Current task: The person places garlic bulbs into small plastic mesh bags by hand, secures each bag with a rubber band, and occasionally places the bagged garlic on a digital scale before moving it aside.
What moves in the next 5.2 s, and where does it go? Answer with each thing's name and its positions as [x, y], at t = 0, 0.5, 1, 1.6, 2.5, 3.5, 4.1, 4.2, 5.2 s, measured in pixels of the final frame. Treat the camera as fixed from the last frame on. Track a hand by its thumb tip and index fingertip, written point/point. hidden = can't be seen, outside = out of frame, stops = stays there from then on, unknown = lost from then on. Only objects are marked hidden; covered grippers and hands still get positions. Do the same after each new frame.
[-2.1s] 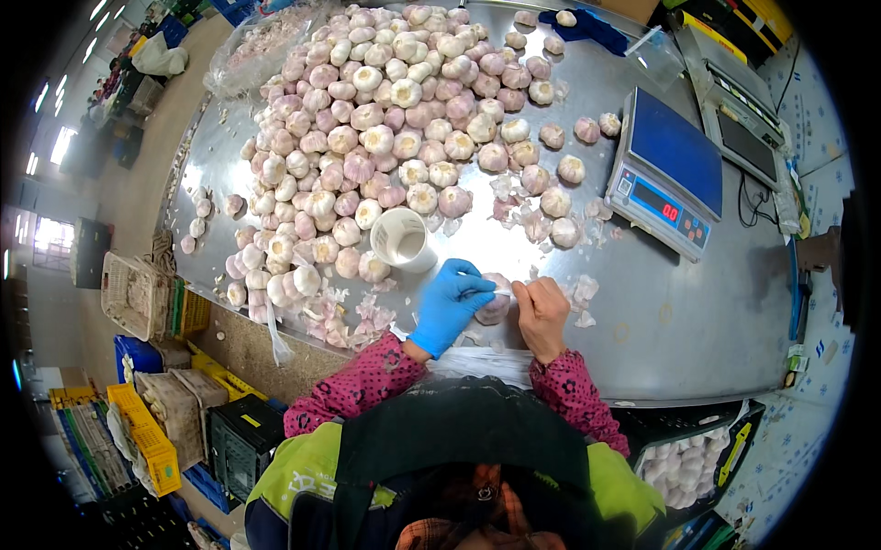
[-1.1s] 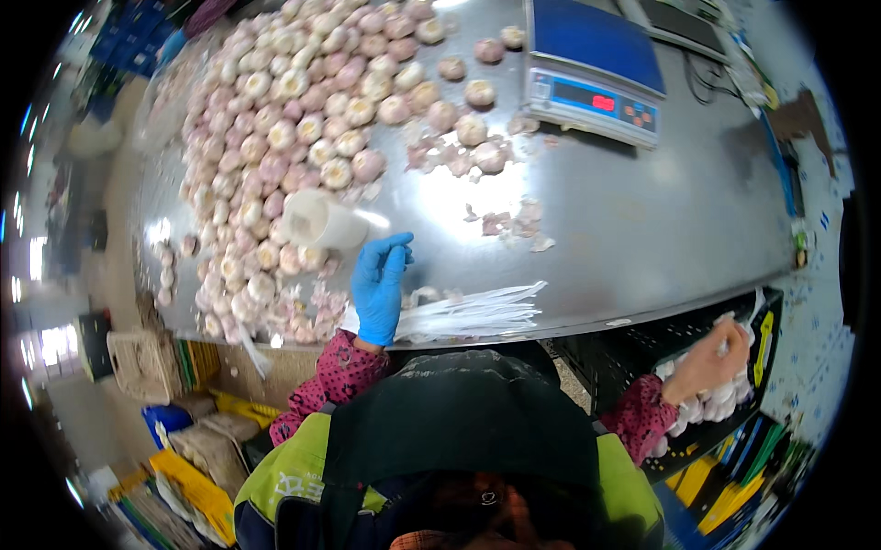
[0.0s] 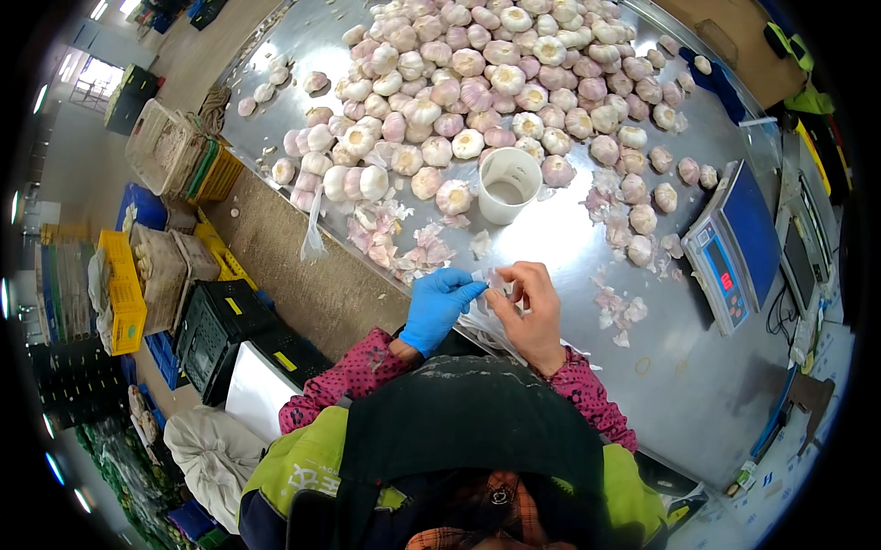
white plastic tube: [508, 184] [508, 184] [508, 184] [506, 246] stops
white mesh garlic bag: [487, 287] [515, 292] [468, 252] [502, 281] [503, 244] stops
pinkish garlic bulb: hidden hidden hidden hidden [505, 78] [529, 238] [509, 242] [509, 242] hidden
pale garlic bulb: [640, 250] [640, 250] [640, 250] [640, 250] [640, 250] [640, 250] [625, 237] [610, 232] [497, 238]
left hand: [478, 286]/[478, 287] [495, 280]/[501, 278] [449, 216]/[446, 207] [469, 239]/[467, 238] [435, 131]/[434, 97] [519, 284]/[483, 192] [507, 248]/[515, 204] [509, 248]/[517, 203] [405, 203]/[407, 166]
right hand: [491, 293]/[500, 289] [526, 276]/[528, 276] [485, 295]/[484, 296] [529, 234]/[535, 229] [515, 99]/[494, 78] [508, 261]/[543, 207] [628, 247]/[630, 231] [629, 237]/[606, 223] [547, 249]/[541, 214]

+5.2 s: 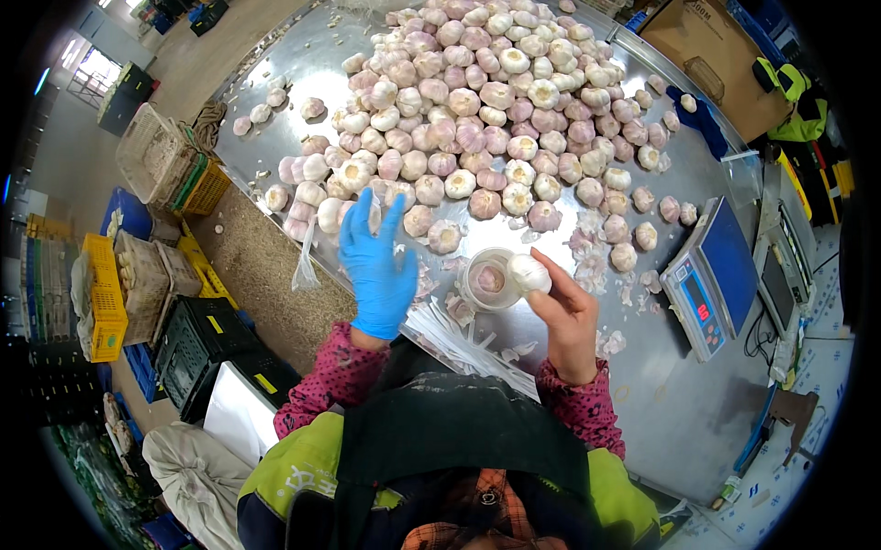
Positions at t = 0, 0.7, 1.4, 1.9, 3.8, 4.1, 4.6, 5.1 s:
white plastic tube: [490, 280] [499, 276] [495, 260] stops
white mesh garlic bag: [489, 282] [497, 277] [604, 246] [544, 293] [555, 276] [548, 322] [536, 342] [538, 342]
white garlic bulb: [529, 274] [497, 276] [602, 250] [540, 303] [543, 285] hidden hidden hidden
left hand: [400, 242]/[405, 207] [464, 269]/[469, 283] [451, 253]/[459, 224] [540, 296]/[553, 319] [540, 300]/[527, 308] [536, 317]/[533, 310] [528, 335]/[529, 326] [535, 322]/[536, 324]
right hand: [535, 292]/[530, 258] [498, 277]/[513, 239] [623, 237]/[618, 215] [527, 385]/[524, 373] [535, 342]/[531, 348] [564, 317]/[570, 324] [545, 311]/[538, 308] [554, 337]/[559, 328]

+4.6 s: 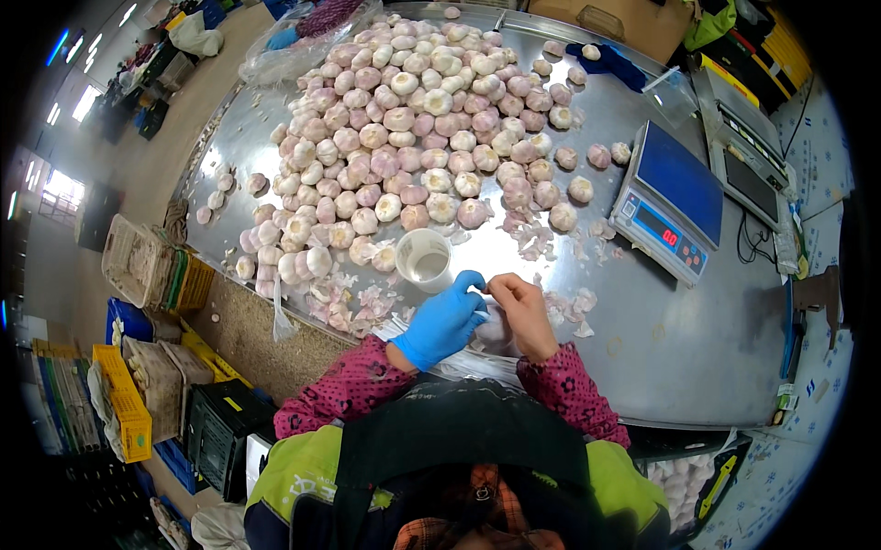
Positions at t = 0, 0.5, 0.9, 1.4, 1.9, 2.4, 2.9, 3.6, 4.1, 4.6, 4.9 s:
white mesh garlic bag: [491, 322] [491, 321] [509, 314] [641, 360] hidden hidden hidden hidden hidden hidden hidden
white mesh garlic bag: hidden hidden hidden hidden hidden [448, 348] [427, 331] [454, 330] [443, 333] [451, 333] [446, 319]
left hand: [482, 318]/[480, 310] [486, 304]/[488, 306] [510, 323]/[512, 314] [540, 334]/[557, 313] [455, 303]/[463, 304] [420, 335]/[430, 340] [425, 319]/[441, 320] [434, 321]/[445, 321] [428, 318]/[443, 335] [436, 316]/[440, 309] [423, 305]/[425, 305]
right hand: [491, 291]/[485, 290] [505, 311]/[503, 301] [541, 309]/[544, 321] [705, 436]/[687, 436] [579, 359]/[582, 356] [471, 342]/[474, 340] [467, 364]/[474, 358] [462, 327]/[465, 318] [450, 330]/[453, 323] [457, 315]/[457, 317] [472, 295]/[470, 298]

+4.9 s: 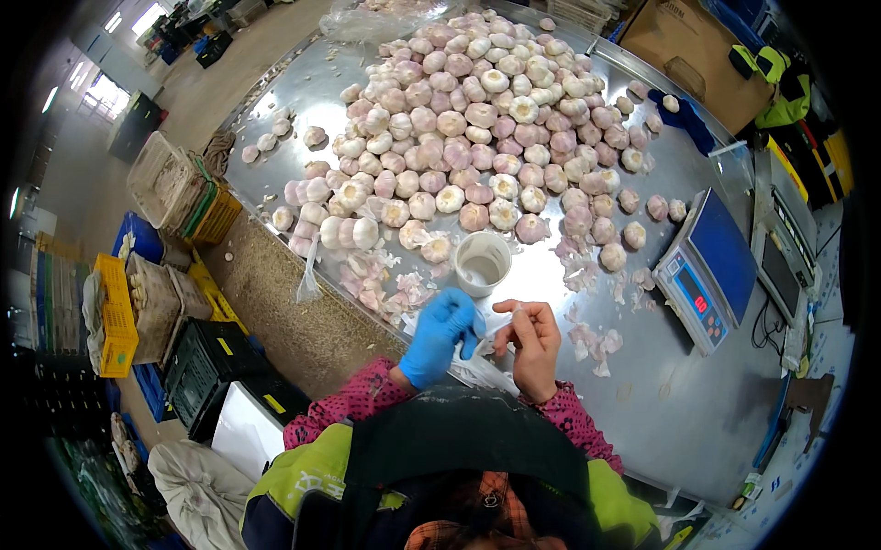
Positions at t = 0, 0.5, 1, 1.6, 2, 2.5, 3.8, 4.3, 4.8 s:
white plastic tube: [482, 263] [482, 263] [482, 263] [482, 263] [477, 288] [480, 288] [486, 282] stops
white mesh garlic bag: [489, 327] [480, 336] [494, 324] [483, 299] [477, 291] [480, 290] [485, 284] stops
left hand: [472, 308]/[472, 308] [476, 312]/[477, 300] [478, 311]/[484, 299] [453, 274]/[450, 256] [446, 287]/[446, 267] [485, 314]/[478, 262] [491, 320]/[484, 260] [478, 301]/[488, 272] [462, 288]/[465, 259]
right hand: [520, 311]/[516, 313] [509, 311]/[506, 316] [513, 304]/[508, 304] [528, 278]/[527, 276] [503, 273]/[503, 271] [502, 303]/[494, 262] [537, 234]/[538, 213] [527, 241]/[527, 219] [551, 239]/[523, 231]

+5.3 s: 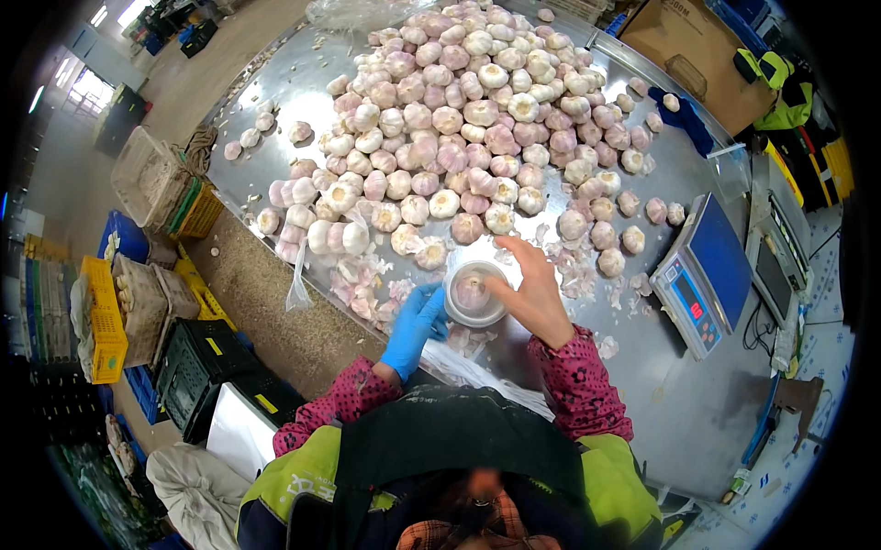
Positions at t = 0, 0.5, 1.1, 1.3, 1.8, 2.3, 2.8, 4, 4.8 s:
white plastic tube: [476, 293] [480, 285] [486, 275] stops
white mesh garlic bag: [476, 294] [480, 308] [557, 317] [539, 300] [534, 300] [533, 303] [535, 304] [545, 277] [507, 370]
left hand: [442, 298]/[443, 287] [490, 324]/[470, 255] [528, 318]/[545, 326] [525, 315]/[540, 329] [525, 311]/[527, 336] [521, 324]/[521, 349] [527, 329]/[527, 353] [543, 298]/[535, 318] [513, 364]/[519, 354]
right hand: [493, 281]/[498, 248] [498, 291]/[484, 265] [574, 310]/[565, 296] [520, 379]/[512, 369] [563, 303]/[572, 290] [562, 281]/[542, 273] [550, 277]/[545, 265] [517, 361]/[512, 368] [509, 330]/[503, 337]

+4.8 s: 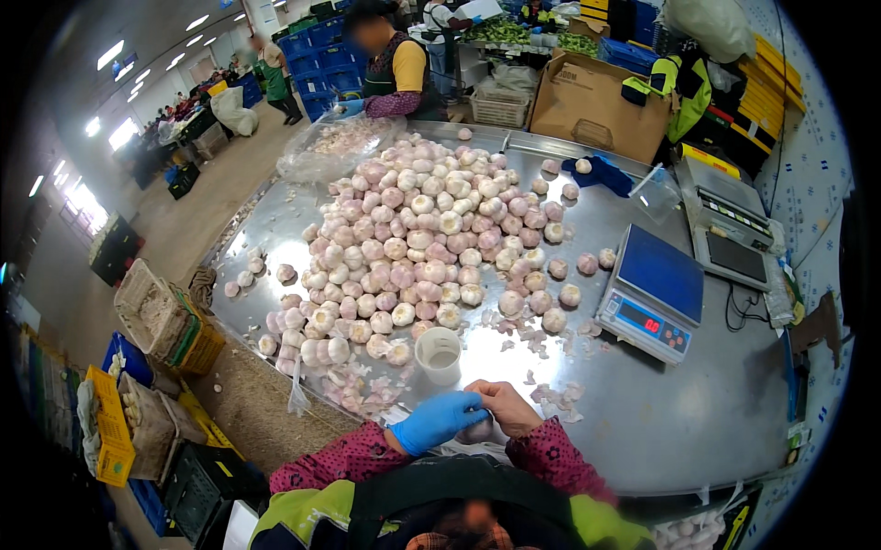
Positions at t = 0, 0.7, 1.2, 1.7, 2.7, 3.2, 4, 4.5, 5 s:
white mesh garlic bag: [476, 426] [480, 418] [480, 411] [499, 406] [714, 497] hidden hidden hidden hidden
white mesh garlic bag: hidden hidden hidden hidden hidden hidden [404, 406] [438, 411] [458, 412]
left hand: [478, 419]/[482, 410] [481, 389]/[486, 393] [475, 395]/[485, 390] [490, 407]/[487, 401] [505, 418]/[517, 403] [475, 448]/[467, 453] [402, 408]/[407, 405] [427, 404]/[434, 404] [450, 433]/[451, 420]
right hand: [469, 393]/[467, 401] [490, 408]/[490, 393] [495, 405]/[484, 383] [513, 399]/[522, 412] [733, 523]/[711, 527] [518, 419]/[519, 416] [415, 415]/[416, 411] [442, 401]/[446, 400] [460, 379]/[456, 387]

